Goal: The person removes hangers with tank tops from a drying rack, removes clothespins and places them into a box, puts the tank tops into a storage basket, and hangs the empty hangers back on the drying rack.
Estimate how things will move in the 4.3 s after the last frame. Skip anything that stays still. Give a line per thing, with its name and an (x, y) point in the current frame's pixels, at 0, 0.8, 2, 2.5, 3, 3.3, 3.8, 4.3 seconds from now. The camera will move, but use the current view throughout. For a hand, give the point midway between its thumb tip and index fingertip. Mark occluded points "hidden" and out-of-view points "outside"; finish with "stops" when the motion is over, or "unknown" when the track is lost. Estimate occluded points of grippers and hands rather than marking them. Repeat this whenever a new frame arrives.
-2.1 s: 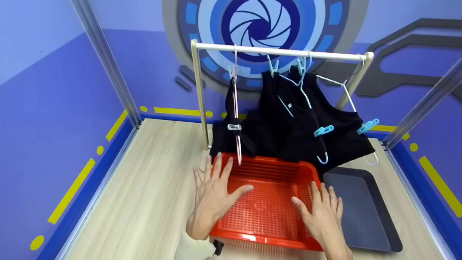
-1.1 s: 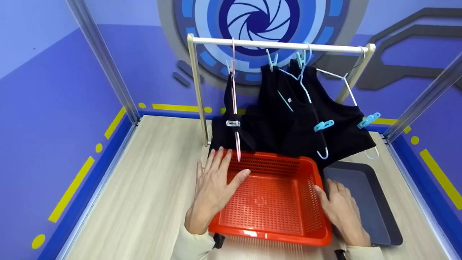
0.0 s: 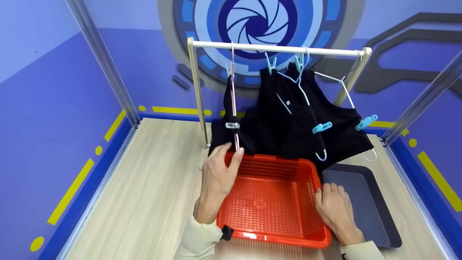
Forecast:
pink hanger: (233, 87) (233, 86) (244, 80) (227, 77) (218, 75) (209, 77) (208, 90) (207, 107)
black tank top: (227, 134) (238, 125) (239, 132) (235, 133) (233, 132) (232, 133) (233, 137) (232, 141)
pale gray clothespin: (230, 71) (230, 70) (248, 69) (248, 66) (248, 64) (246, 62) (253, 75) (256, 94)
pale gray clothespin: (232, 126) (231, 125) (224, 123) (208, 123) (197, 124) (188, 128) (179, 141) (174, 153)
left hand: (239, 149) (243, 139) (231, 136) (217, 136) (204, 139) (196, 141) (186, 153) (181, 165)

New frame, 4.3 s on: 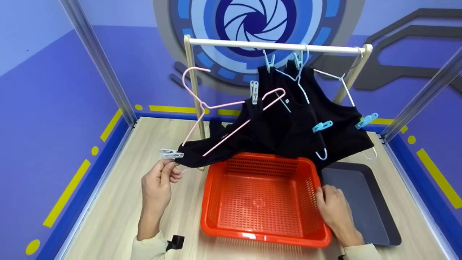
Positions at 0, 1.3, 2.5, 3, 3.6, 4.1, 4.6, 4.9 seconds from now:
pink hanger: (204, 106) (206, 117) (258, 151) (269, 157) (268, 158) (270, 167) stops
black tank top: (231, 141) (230, 142) (241, 153) (246, 156) stops
pale gray clothespin: (254, 92) (262, 117) (301, 161) (307, 167) (308, 170) (311, 176) stops
pale gray clothespin: (172, 154) (160, 155) (210, 166) (222, 170) (222, 170) stops
left hand: (179, 166) (165, 168) (210, 177) (221, 180) stops

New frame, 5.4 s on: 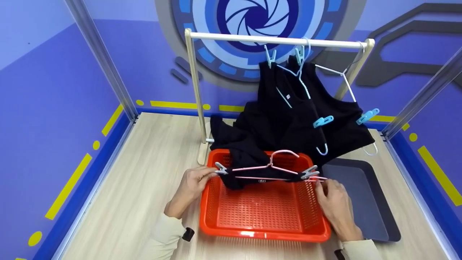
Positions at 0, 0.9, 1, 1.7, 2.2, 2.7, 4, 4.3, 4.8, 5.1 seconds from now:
pale gray clothespin: (310, 172) (306, 171) (306, 171) (308, 172) (308, 175) (314, 173) (348, 176) (351, 184) (347, 195) (346, 198)
right hand: (322, 189) (311, 171) (311, 172) (311, 176) (311, 179) (318, 177) (346, 178) (351, 185) (348, 197) (348, 200)

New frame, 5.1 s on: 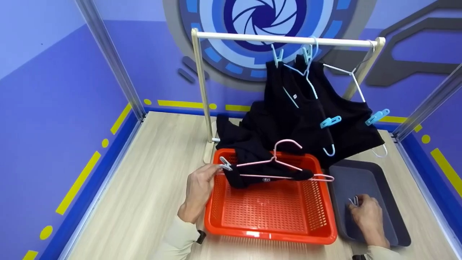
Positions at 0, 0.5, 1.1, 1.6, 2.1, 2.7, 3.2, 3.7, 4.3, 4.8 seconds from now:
right hand: (356, 203) (354, 205) (353, 205) (353, 200) (333, 183) (303, 180) (285, 182) (268, 172) (253, 166) (237, 166)

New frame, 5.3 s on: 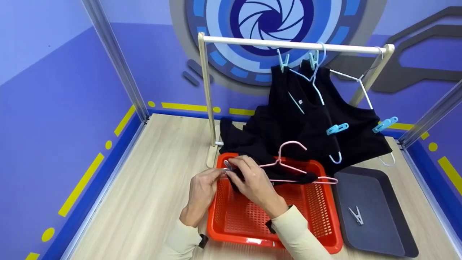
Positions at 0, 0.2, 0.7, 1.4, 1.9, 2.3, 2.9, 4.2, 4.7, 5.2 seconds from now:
pale gray clothespin: (228, 166) (229, 167) (227, 169) (229, 173) (231, 173) (233, 169) (237, 168) (277, 175) (301, 174) (322, 175)
right hand: (230, 169) (229, 169) (228, 171) (231, 177) (233, 176) (233, 173) (238, 172) (276, 180) (301, 180) (321, 179)

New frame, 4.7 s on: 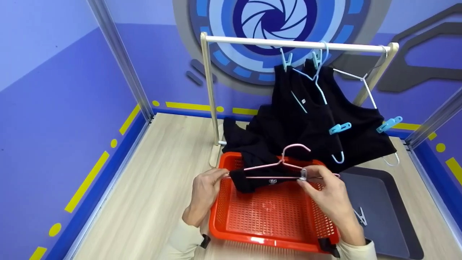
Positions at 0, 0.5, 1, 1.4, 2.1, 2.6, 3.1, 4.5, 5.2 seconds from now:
pale gray clothespin: (303, 174) (325, 175) (349, 181) (361, 186) (380, 203) (382, 214) (382, 219) (378, 226) hidden
right hand: (303, 179) (324, 179) (347, 184) (359, 189) (380, 204) (387, 216) (387, 224) (384, 202) (353, 178)

